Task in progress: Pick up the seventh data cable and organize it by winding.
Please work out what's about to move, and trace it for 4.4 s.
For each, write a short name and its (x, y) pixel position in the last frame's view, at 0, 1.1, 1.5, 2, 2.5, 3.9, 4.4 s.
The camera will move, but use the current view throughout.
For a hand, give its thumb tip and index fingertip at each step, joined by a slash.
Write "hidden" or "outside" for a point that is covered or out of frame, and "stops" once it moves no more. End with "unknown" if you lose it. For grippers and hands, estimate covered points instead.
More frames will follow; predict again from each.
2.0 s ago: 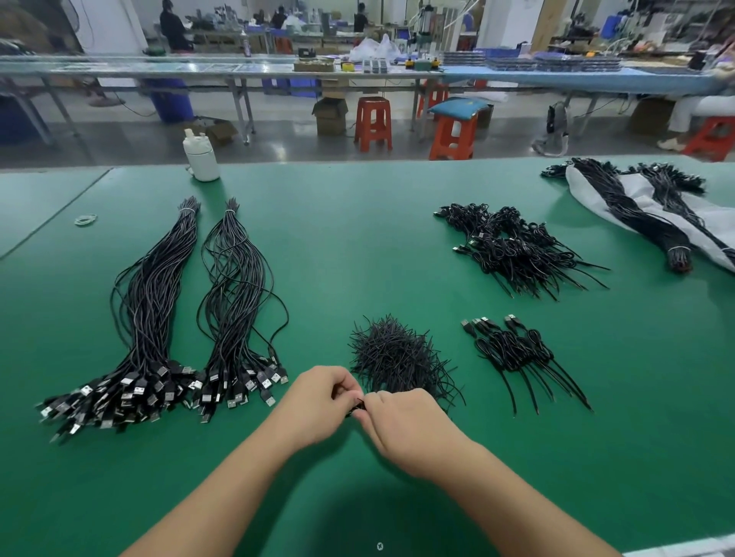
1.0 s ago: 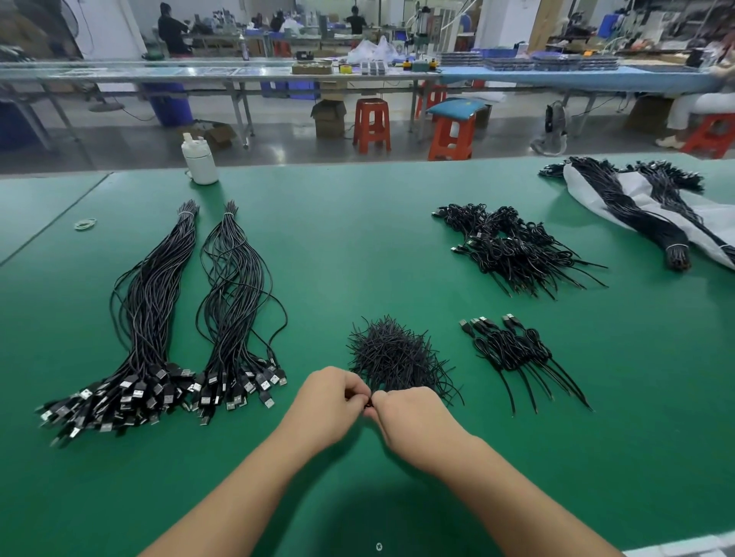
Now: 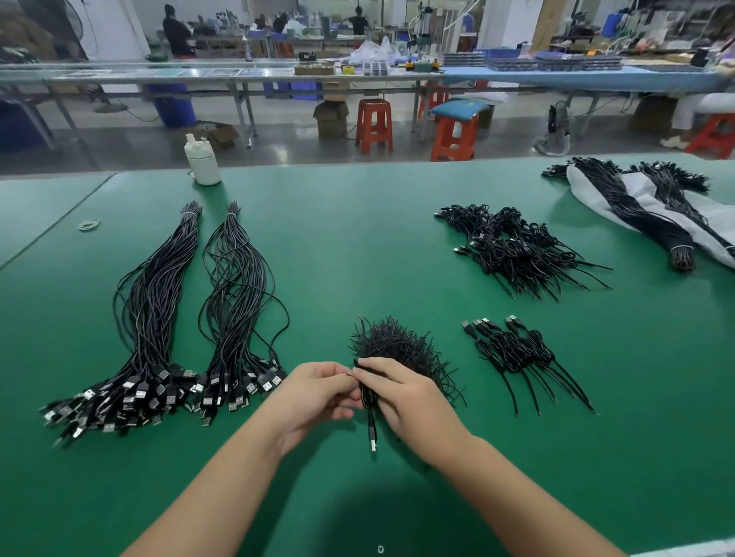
black USB cable: (369, 397) (378, 388) (373, 370) (374, 378) stops
left hand: (360, 385)/(363, 383) (372, 377)/(376, 375) (367, 380)/(371, 375) (366, 381)/(367, 379) (368, 381)/(367, 381) (372, 384)/(369, 387) (371, 388)/(370, 385)
right hand: (383, 393)/(354, 369) (392, 382)/(365, 357) (394, 386)/(364, 357) (376, 376)/(364, 362) (372, 380)/(367, 371) (378, 379)/(372, 367) (384, 377)/(373, 358)

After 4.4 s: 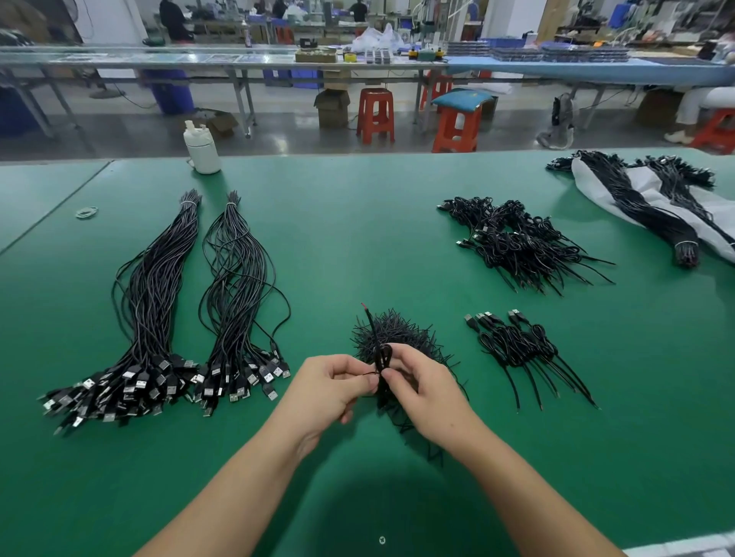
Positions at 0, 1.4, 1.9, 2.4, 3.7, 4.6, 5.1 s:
left hand: (375, 381)/(374, 378) (377, 379)/(376, 377) (372, 385)/(366, 386) (362, 374)/(363, 374) (367, 376)/(372, 380) stops
right hand: (388, 370)/(377, 350) (383, 373)/(374, 356) (373, 380)/(374, 352) (384, 376)/(366, 363) (386, 358)/(388, 349) (393, 360)/(386, 358) (385, 365)/(394, 385)

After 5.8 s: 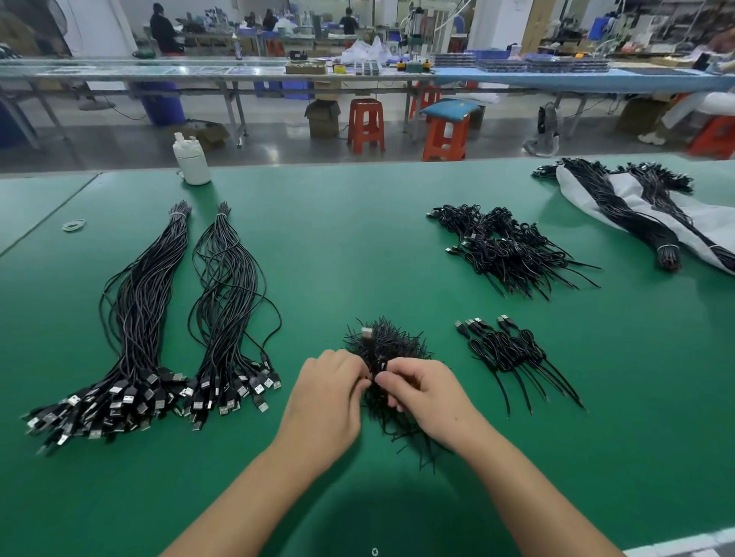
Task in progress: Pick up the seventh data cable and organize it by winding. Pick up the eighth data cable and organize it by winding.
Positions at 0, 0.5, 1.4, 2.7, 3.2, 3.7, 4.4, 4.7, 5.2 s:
black USB cable: (380, 377) (407, 369) (492, 338) hidden hidden hidden hidden hidden hidden
black USB cable: hidden hidden hidden (260, 337) (268, 353) (304, 426) (322, 384) (319, 386) (323, 380)
left hand: (361, 378)/(362, 386) (374, 368)/(375, 356) (307, 391)/(308, 380) (261, 364)/(256, 359) (290, 392)/(312, 382) (363, 360)/(368, 345) (348, 329)/(377, 327) (335, 327)/(372, 329) (325, 384)/(328, 421)
right hand: (379, 376)/(383, 393) (402, 354)/(417, 389) (449, 320)/(469, 342) (432, 354)/(435, 368) (434, 353)/(434, 365) (405, 344)/(392, 340) (340, 345)/(333, 374) (329, 353)/(322, 386) (324, 363)/(328, 388)

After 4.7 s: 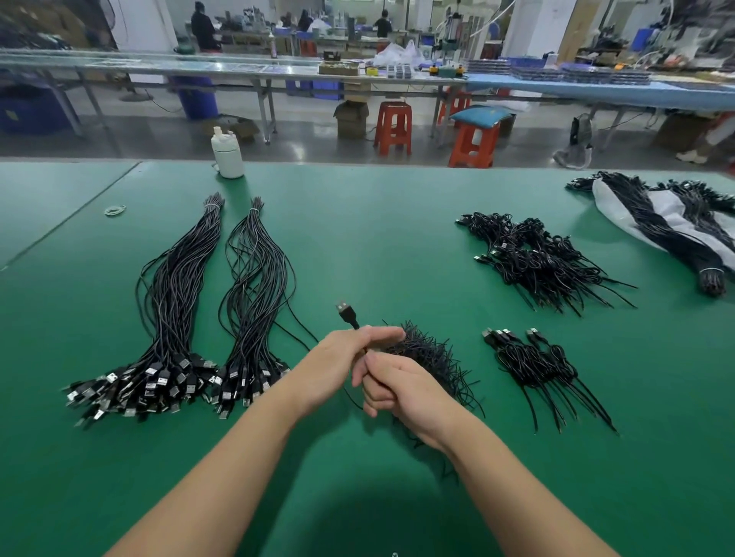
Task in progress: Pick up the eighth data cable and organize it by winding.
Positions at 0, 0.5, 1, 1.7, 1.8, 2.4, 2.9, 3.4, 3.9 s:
black USB cable: (353, 385) (355, 379) (317, 346) (320, 348) (315, 342) (337, 336) (341, 353) (366, 381) (376, 372)
left hand: (372, 327)/(408, 332) (356, 384)/(357, 420) (304, 311)/(338, 308) (315, 319)/(337, 315) (300, 308)/(330, 306) (330, 333)/(347, 341) (345, 324)/(364, 335) (382, 367)/(393, 393) (376, 359)/(385, 345)
right hand: (363, 353)/(356, 385) (357, 362)/(360, 387) (341, 375)/(346, 405) (346, 375)/(348, 400) (344, 379)/(348, 406) (355, 346)/(356, 369) (345, 379)/(339, 378) (357, 404)/(377, 400) (376, 381)/(386, 382)

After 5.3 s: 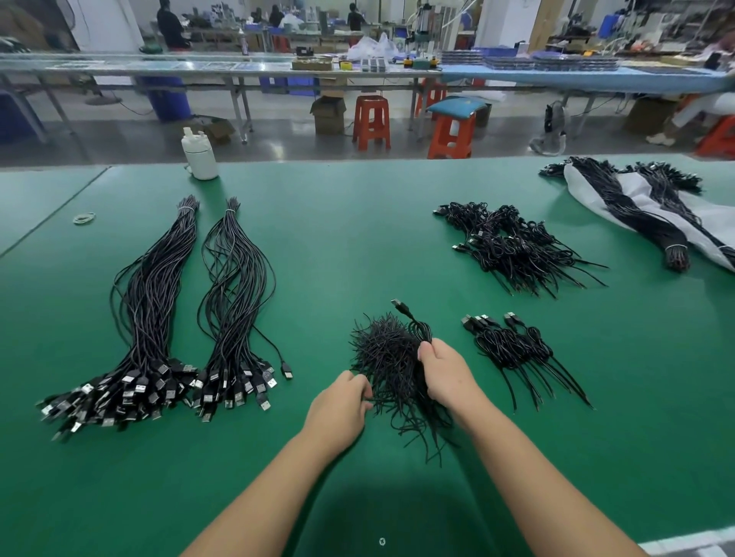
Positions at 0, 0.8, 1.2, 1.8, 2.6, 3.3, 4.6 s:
black USB cable: (423, 342) (372, 348) (373, 352) (368, 360) (357, 369) (356, 385) (351, 400)
black twist tie: hidden (355, 357) (366, 357) (371, 356) (358, 365) (359, 378) hidden
left hand: (370, 395)/(369, 395) (354, 353)/(357, 358) (362, 363)/(369, 360) (342, 372)/(362, 370) (350, 356)/(354, 364) (354, 370)/(355, 376) (345, 386)/(348, 390)
right hand: (425, 344)/(425, 363) (373, 350)/(374, 374) (374, 347)/(375, 366) (363, 362)/(362, 382) (353, 375)/(363, 381) (356, 386)/(363, 390) (350, 400)/(363, 400)

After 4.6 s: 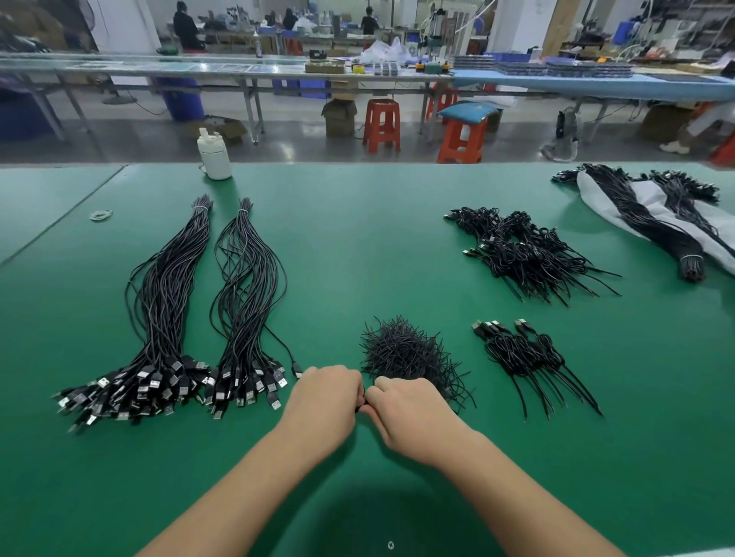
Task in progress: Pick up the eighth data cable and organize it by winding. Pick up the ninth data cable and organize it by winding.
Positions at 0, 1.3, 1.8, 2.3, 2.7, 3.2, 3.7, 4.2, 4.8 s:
black USB cable: (362, 402) (364, 352) (363, 347) (373, 361) (369, 364) (373, 349) (384, 371) (423, 357) (528, 339)
black twist tie: hidden (357, 346) (354, 340) (367, 354) (362, 349) (364, 344) (377, 363) hidden hidden
left hand: (356, 388)/(359, 392) (348, 345)/(351, 351) (348, 342)/(352, 349) (357, 351)/(358, 364) (353, 349)/(356, 356) (352, 341)/(357, 349) (361, 362)/(369, 357) (351, 372)/(345, 355) (327, 373)/(318, 362)
right hand: (361, 402)/(374, 403) (364, 348)/(369, 334) (366, 361)/(357, 336) (371, 343)/(373, 325) (374, 350)/(354, 332) (371, 354)/(363, 373) (379, 363)/(370, 376) (422, 353)/(408, 366) (531, 333)/(528, 331)

